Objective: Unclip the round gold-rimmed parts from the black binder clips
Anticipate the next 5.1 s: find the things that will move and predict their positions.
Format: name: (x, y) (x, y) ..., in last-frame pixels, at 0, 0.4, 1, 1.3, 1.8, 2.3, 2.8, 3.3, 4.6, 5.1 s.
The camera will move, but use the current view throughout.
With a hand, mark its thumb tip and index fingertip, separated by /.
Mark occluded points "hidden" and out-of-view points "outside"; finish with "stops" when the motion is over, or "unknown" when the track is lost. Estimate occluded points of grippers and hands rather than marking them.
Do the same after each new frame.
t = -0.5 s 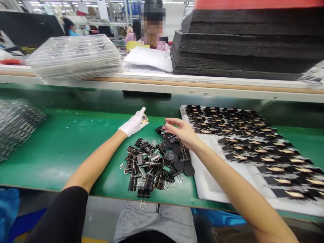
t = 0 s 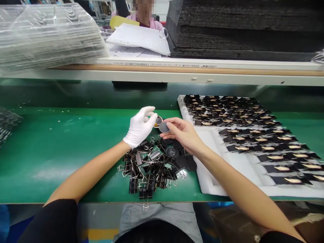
round gold-rimmed part: (157, 122) (169, 125) (172, 125) (171, 126) (173, 128) (173, 133) (179, 128) (182, 133) (177, 134) (185, 125)
black round disc: (164, 126) (169, 125) (171, 124) (171, 126) (173, 128) (172, 133) (177, 128) (180, 133) (173, 135) (183, 125)
black binder clip: hidden hidden hidden (139, 142) (143, 135) (158, 130) (164, 127) (171, 138) (176, 142) (181, 137)
left hand: (156, 115)/(154, 108) (168, 123)/(169, 119) (156, 137)/(147, 136) (148, 135)/(132, 138) (146, 131)/(131, 134) (166, 134)/(144, 138) (162, 136)/(144, 138) (168, 146)/(148, 144) (165, 131)/(152, 131) (163, 126)/(150, 131)
right hand: (165, 122)/(164, 122) (168, 121)/(168, 122) (171, 124)/(170, 122) (172, 126)/(169, 123) (173, 128)/(169, 126) (171, 134)/(167, 131) (178, 127)/(174, 125) (177, 136)/(176, 132) (167, 139)/(166, 137) (175, 123)/(176, 127)

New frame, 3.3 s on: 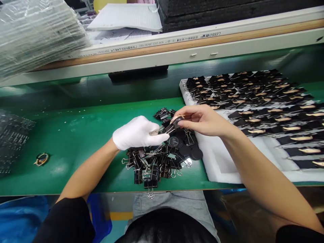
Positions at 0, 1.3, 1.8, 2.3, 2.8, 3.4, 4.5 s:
round gold-rimmed part: (178, 122) (175, 121) (186, 109) (178, 126) (181, 126) (180, 122) (192, 127)
black round disc: (178, 122) (172, 125) (181, 113) (176, 128) (179, 130) (176, 127) (181, 129)
black binder clip: (170, 128) (176, 130) (182, 124) (183, 128) (185, 128) hidden (196, 128)
black binder clip: hidden hidden (167, 114) (168, 120) (175, 126) (176, 122) (186, 129)
left hand: (167, 136)/(147, 136) (162, 121)/(149, 123) (159, 117)/(147, 123) (162, 122)/(150, 127) (169, 132)/(155, 133) (171, 120)/(164, 137) (156, 121)/(161, 119)
right hand: (175, 126)/(174, 122) (164, 130)/(164, 127) (172, 112)/(174, 116) (167, 136)/(171, 133) (169, 139)/(182, 138) (176, 119)/(173, 125) (187, 135)/(182, 133)

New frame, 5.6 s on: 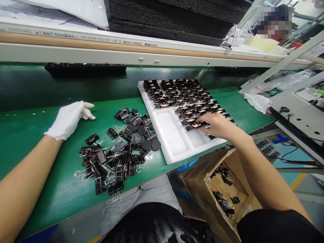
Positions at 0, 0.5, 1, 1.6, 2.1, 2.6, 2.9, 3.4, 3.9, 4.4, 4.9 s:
round gold-rimmed part: (196, 125) (196, 124) (195, 126) (193, 126) (189, 126) stops
black binder clip: (204, 124) (203, 124) (202, 125) (199, 125) (196, 126) stops
black binder clip: (189, 128) (190, 127) (188, 128) (186, 128) (183, 128) stops
round gold-rimmed part: outside outside outside outside outside outside outside outside outside outside (99, 124)
left hand: (86, 104)/(93, 108) (85, 105)/(93, 113) (85, 106)/(94, 113) (83, 106)/(84, 105) (73, 116)/(93, 120) outside outside outside (98, 110)/(95, 119) (87, 104)/(94, 107) (100, 130)/(101, 123)
right hand: (200, 126)/(196, 124) (204, 124)/(197, 123) (202, 125)/(197, 123) (163, 121)/(158, 115) (127, 123)/(121, 114) (128, 124)/(122, 115) (127, 124)/(121, 115) (133, 131)/(129, 131) (131, 132)/(127, 128) (127, 129)/(125, 122) (128, 123)/(126, 117)

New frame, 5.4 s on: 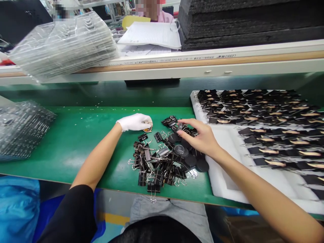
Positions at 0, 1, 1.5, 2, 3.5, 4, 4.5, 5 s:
round gold-rimmed part: (148, 128) (174, 126) (178, 127) (178, 127) (185, 127) (179, 143) (182, 137) (191, 121)
black round disc: (180, 126) (192, 123) (180, 128) (179, 128) (186, 127) (180, 143) (183, 138) (192, 122)
black binder clip: hidden hidden hidden hidden (152, 137) (172, 134) (172, 130) (175, 120)
left hand: (151, 126)/(151, 126) (172, 122)/(174, 123) (175, 124)/(178, 122) (178, 130)/(180, 124) (143, 132)/(134, 135) (169, 127)/(157, 137) (175, 137)/(155, 137) (172, 126)/(158, 132)
right hand: (178, 131)/(177, 123) (195, 118)/(188, 122) (180, 129)/(183, 121) (178, 129)/(179, 126) (184, 129)/(184, 125) (181, 145)/(177, 141) (180, 142)/(179, 136) (191, 124)/(189, 121)

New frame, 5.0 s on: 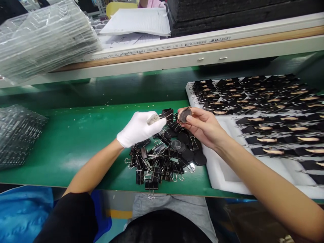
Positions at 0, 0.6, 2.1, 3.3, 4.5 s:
round gold-rimmed part: (185, 115) (181, 116) (174, 135) (179, 129) (183, 130)
black round disc: (186, 115) (182, 117) (174, 136) (180, 129) (183, 132)
black binder clip: (168, 115) (174, 121) (175, 144) (179, 141) (193, 130)
black binder clip: hidden hidden (162, 125) (168, 122) (176, 130)
left hand: (165, 121)/(152, 129) (171, 124)/(159, 134) (166, 129)/(151, 130) (165, 128)/(159, 128) (175, 138)/(168, 136)
right hand: (184, 118)/(182, 115) (180, 117)/(178, 115) (172, 135)/(166, 134) (179, 127)/(175, 127) (181, 135)/(184, 137)

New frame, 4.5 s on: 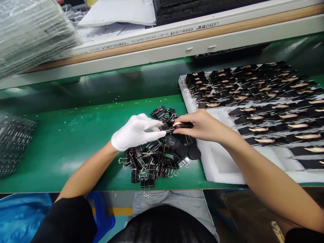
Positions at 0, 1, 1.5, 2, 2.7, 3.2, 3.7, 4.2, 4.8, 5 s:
round gold-rimmed part: (175, 126) (169, 122) (177, 111) (309, 134) (271, 147) hidden hidden hidden hidden hidden
black round disc: (176, 128) (169, 124) (177, 114) hidden hidden hidden hidden hidden hidden hidden
black binder clip: (185, 126) (178, 121) (185, 114) outside (293, 148) hidden hidden hidden hidden hidden
black binder clip: (168, 127) (161, 123) (168, 114) (276, 134) (255, 147) hidden hidden hidden hidden hidden
round gold-rimmed part: hidden hidden hidden hidden (92, 144) (92, 144) (91, 145) (91, 145) (137, 117) (141, 115)
left hand: (166, 135)/(160, 133) (161, 122)/(156, 128) (138, 101)/(143, 109) (133, 109)/(125, 116) (135, 109)/(130, 118) (133, 106)/(134, 113) (112, 134)/(113, 127) (98, 144)/(92, 138) (143, 119)/(137, 103) (148, 117)/(142, 98)
right hand: (173, 132)/(176, 133) (170, 130)/(168, 107) (176, 117)/(175, 111) (300, 143)/(301, 132) (278, 149)/(274, 145) (241, 145)/(234, 136) (166, 128)/(164, 120) (180, 135)/(177, 131) (177, 131)/(177, 133) (163, 122)/(164, 125)

